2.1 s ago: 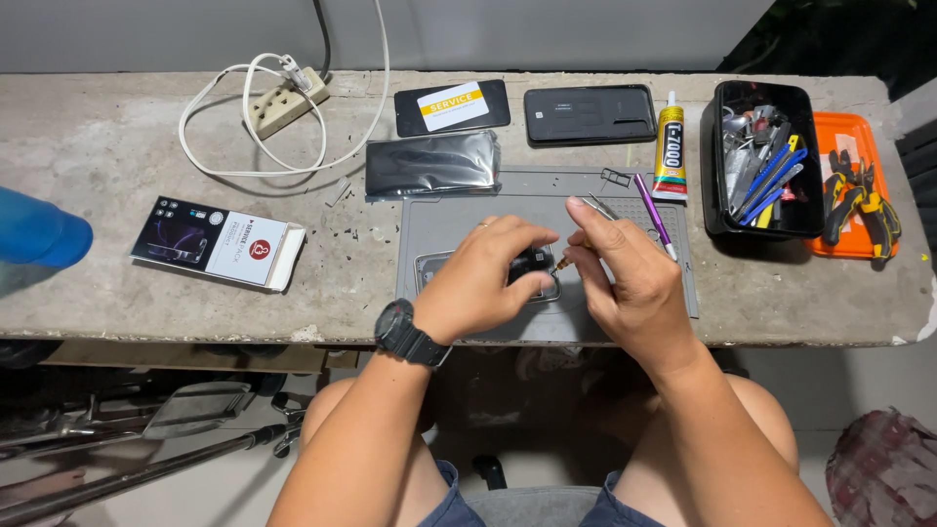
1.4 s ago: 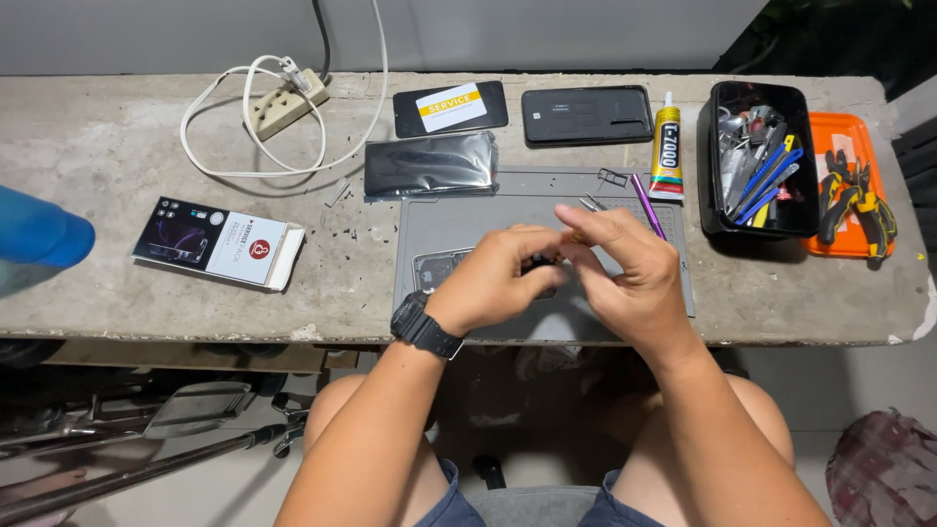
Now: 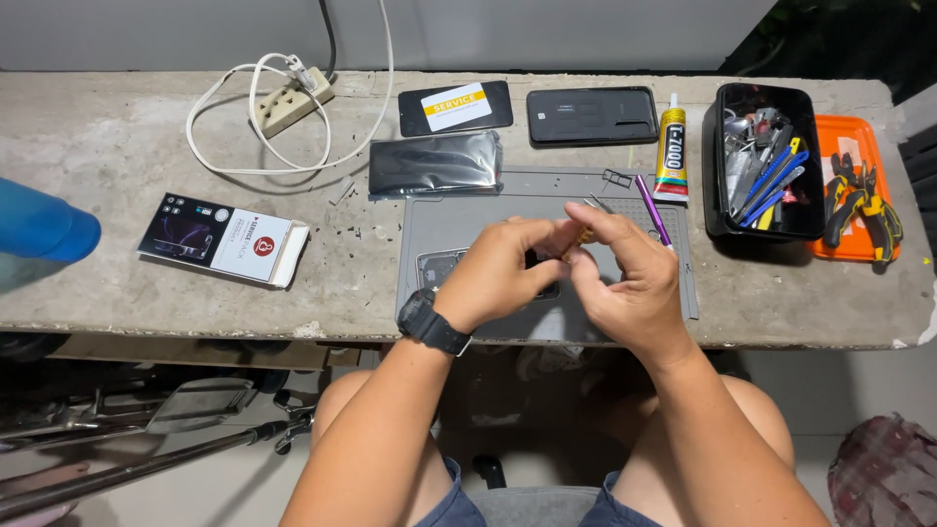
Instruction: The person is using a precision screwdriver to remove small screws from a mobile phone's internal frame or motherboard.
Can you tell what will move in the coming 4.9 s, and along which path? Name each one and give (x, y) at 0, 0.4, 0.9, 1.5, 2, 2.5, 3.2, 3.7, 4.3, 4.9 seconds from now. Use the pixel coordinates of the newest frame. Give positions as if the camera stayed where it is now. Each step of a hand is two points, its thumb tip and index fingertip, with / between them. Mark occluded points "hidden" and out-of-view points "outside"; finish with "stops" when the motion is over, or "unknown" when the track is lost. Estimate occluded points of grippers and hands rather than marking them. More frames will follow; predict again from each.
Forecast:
opened phone with exposed battery: (483, 274) (504, 273) (508, 275) (511, 209) (517, 238) (483, 194) (475, 259) (495, 244) (515, 252) (515, 249)
gold precision screwdriver: (580, 240) (583, 241) (586, 243) (615, 236) (604, 220) (573, 231) (547, 234) (583, 179) (625, 209) (603, 237)
left hand: (570, 270)/(566, 260) (514, 302)/(508, 236) (508, 305)/(499, 244) (496, 229)/(499, 213) (496, 236)/(508, 236) (467, 216)/(469, 195) (474, 249)/(477, 221) (509, 267)/(496, 212) (526, 290)/(521, 218) (535, 290)/(522, 217)
right hand: (575, 244)/(572, 208) (570, 246)/(582, 201) (577, 249)/(588, 199) (612, 249)/(604, 202) (603, 220)/(571, 173) (572, 238)/(564, 231) (554, 242)/(557, 236) (588, 192)/(588, 183) (620, 221)/(624, 200) (596, 244)/(619, 195)

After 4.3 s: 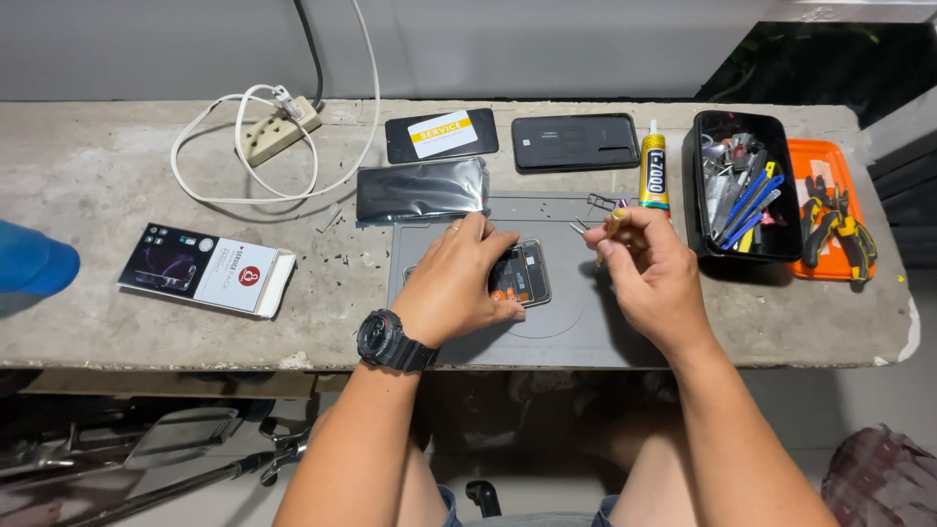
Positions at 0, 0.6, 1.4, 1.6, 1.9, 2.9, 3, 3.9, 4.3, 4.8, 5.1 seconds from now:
opened phone with exposed battery: (504, 277) (504, 273) (506, 276) (505, 276) (477, 279) stops
gold precision screwdriver: (611, 231) (603, 255) (594, 262) (591, 264) (598, 270) (591, 266) (589, 266) (578, 267) (598, 268) (581, 264) (602, 252)
left hand: (516, 313)/(509, 241) (525, 312)/(510, 240) (528, 315)/(512, 244) (528, 312)/(512, 244) (560, 288)/(576, 269) (567, 289)/(553, 278) (572, 293)/(554, 273) (566, 290)/(550, 273) (527, 273)/(528, 274) stops
right hand: (607, 244)/(610, 223) (584, 267)/(604, 219) (575, 270)/(589, 226) (567, 277)/(579, 236) (563, 271)/(573, 244) (561, 272)/(559, 239) (559, 269)/(557, 241) (572, 266)/(568, 227) (553, 269)/(557, 255) (555, 278)/(560, 259) (576, 271)/(577, 237)

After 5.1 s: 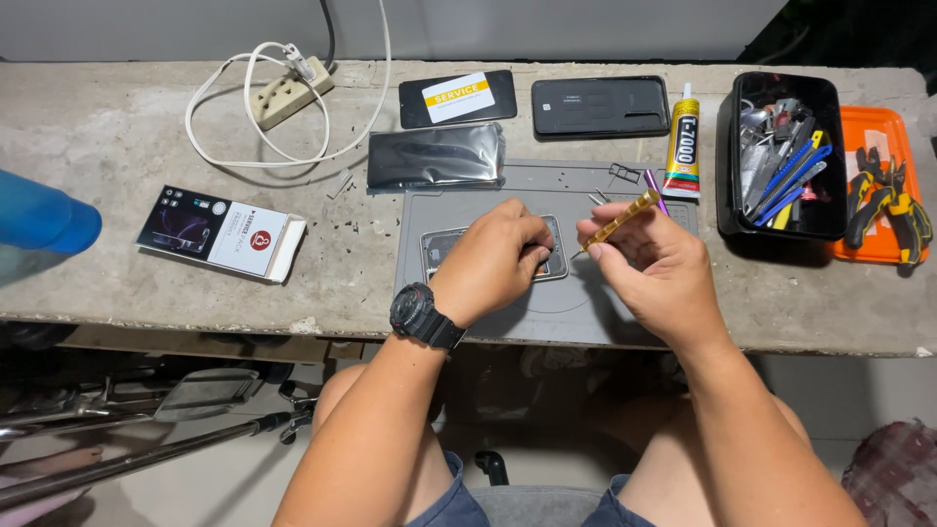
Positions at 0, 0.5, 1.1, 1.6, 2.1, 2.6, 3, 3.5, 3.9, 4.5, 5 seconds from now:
opened phone with exposed battery: (493, 253) (507, 248) (509, 251) (513, 244) (512, 246) (518, 228) (506, 225) (504, 219) (497, 218) (483, 222) (490, 221)
gold precision screwdriver: (615, 224) (608, 224) (581, 213) (581, 213) (581, 213) (581, 213) hidden hidden hidden hidden hidden
left hand: (542, 249)/(543, 249) (502, 283)/(491, 214) (499, 282)/(493, 234) (495, 274)/(489, 242) (493, 272)/(489, 241) (511, 262)/(491, 239) (506, 259)/(478, 235) (507, 254)/(478, 231) (510, 251)/(480, 223) (495, 252)/(469, 229) (496, 253)/(471, 228)
right hand: (591, 248)/(595, 212) (611, 256)/(602, 233) (565, 273)/(569, 262) (574, 256)/(565, 246) (573, 255)/(576, 258) (573, 235)/(575, 239) (563, 224)/(564, 228) (568, 218)/(561, 218) (573, 208)/(564, 207) (562, 209)/(551, 207) (594, 201)/(588, 197)

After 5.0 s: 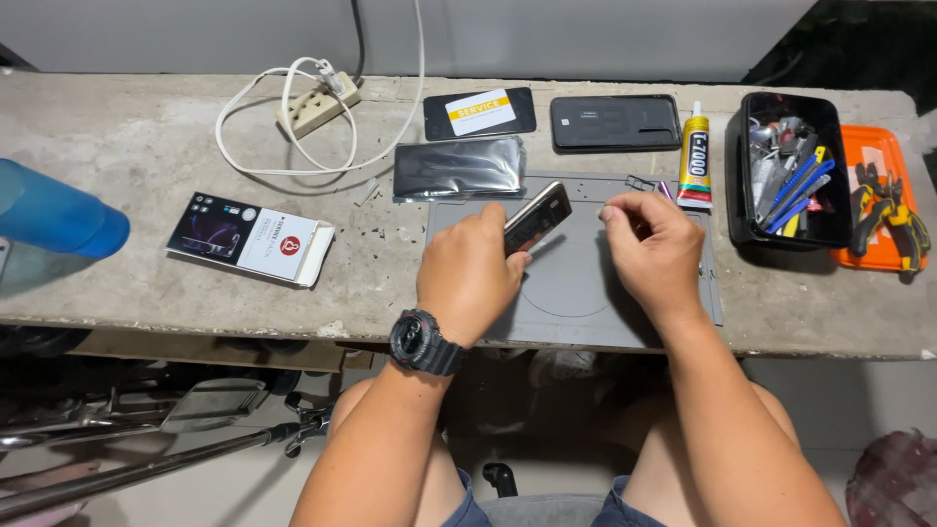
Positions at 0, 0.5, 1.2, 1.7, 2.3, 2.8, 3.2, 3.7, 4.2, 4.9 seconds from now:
opened phone with exposed battery: (521, 227) (522, 252) (521, 247) (530, 255) stops
gold precision screwdriver: hidden (633, 234) (607, 247) (674, 235) (674, 235) (674, 235) (674, 235) (674, 235) (674, 235) hidden
metal tweezers: (668, 225) (668, 225) (644, 244) (749, 178) (631, 254) (617, 261) (623, 256) (614, 262) (613, 264) (616, 197)
left hand: (521, 260)/(497, 236) (520, 291)/(514, 227) (531, 288)/(510, 216) (530, 286)/(527, 224) stops
right hand: (613, 211)/(608, 208) (651, 235)/(643, 223) (615, 270)/(608, 250) (699, 213)/(702, 185) (605, 269)/(591, 263) (601, 273)/(591, 278) (612, 270)/(599, 274) (607, 273)/(592, 279) (601, 272)/(588, 277) (608, 199)/(594, 193)

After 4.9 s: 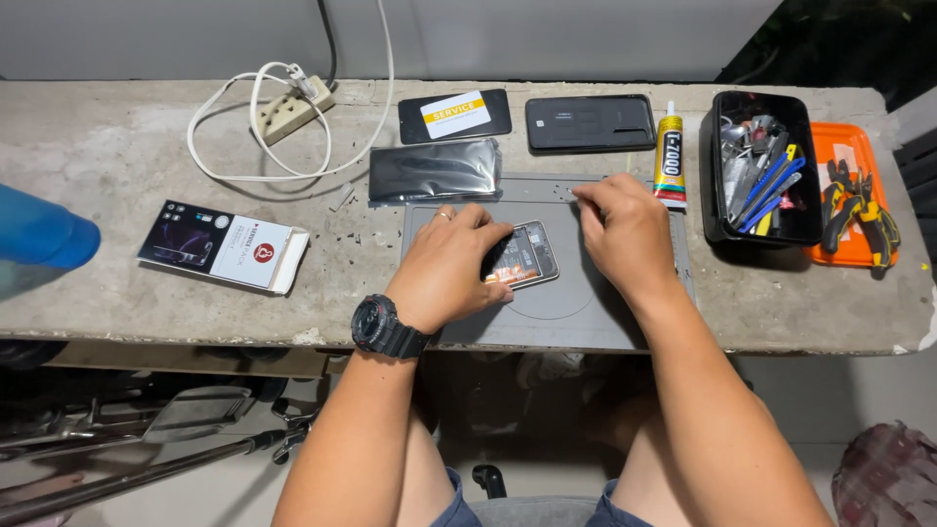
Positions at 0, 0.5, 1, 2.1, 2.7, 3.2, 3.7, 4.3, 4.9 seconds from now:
opened phone with exposed battery: (501, 259) (488, 264) (520, 256) (502, 260) (503, 264) (501, 277) stops
gold precision screwdriver: hidden hidden (650, 232) (582, 249) (579, 251) (580, 248) (581, 245) (568, 252) (570, 252)
metal tweezers: (581, 201) (579, 223) (597, 226) stops
left hand: (510, 294)/(506, 232) (496, 292)/(494, 228) (493, 296)/(499, 228) (498, 303)/(507, 231) (500, 304)/(508, 235) (545, 279)/(555, 255) (559, 275)/(568, 253) (568, 277)/(551, 259) (568, 282)/(555, 266)
right hand: (587, 199)/(574, 194) (600, 229)/(587, 218) (657, 230)/(645, 221) (590, 248)/(599, 205) (585, 248)/(590, 207) (553, 255)/(534, 229) (561, 249)/(556, 218) stops

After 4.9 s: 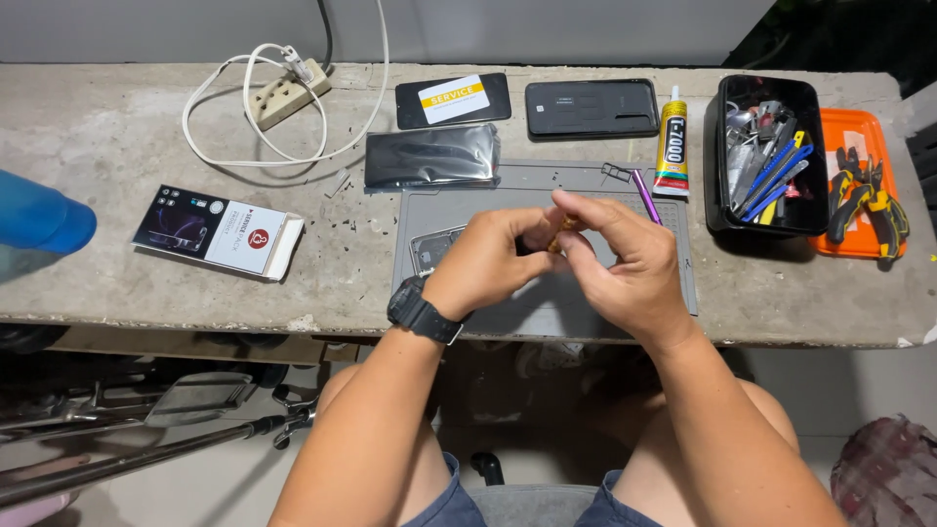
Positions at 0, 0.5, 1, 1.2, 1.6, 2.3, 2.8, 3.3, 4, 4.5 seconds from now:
opened phone with exposed battery: (477, 252) (477, 252) (477, 252) (477, 252) (495, 250) (500, 249) (502, 249) (505, 248) (483, 253) (483, 253)
gold precision screwdriver: (562, 233) (566, 209) (510, 180) (506, 185) (500, 193) (500, 193) (507, 190) (511, 179) (577, 189) (558, 187)
metal tweezers: (589, 205) (589, 205) (586, 212) (573, 262) (552, 282) (549, 276) (578, 219) (575, 194) hidden hidden
left hand: (564, 267)/(552, 252) (565, 250)/(549, 227) (497, 200)/(498, 190) (473, 221)/(507, 172) (485, 222)/(508, 213) (486, 223)/(507, 215) (487, 223)/(511, 213) (488, 218)/(516, 205) (562, 224)/(550, 191) (545, 213)/(553, 198)
right hand: (560, 230)/(554, 201) (583, 213)/(595, 162) (596, 219)/(592, 204) (578, 267)/(572, 254) (563, 291)/(557, 278) (563, 287)/(554, 278) (589, 228)/(582, 218) (586, 200)/(582, 188) (561, 208)/(579, 156) (550, 194)/(554, 152)

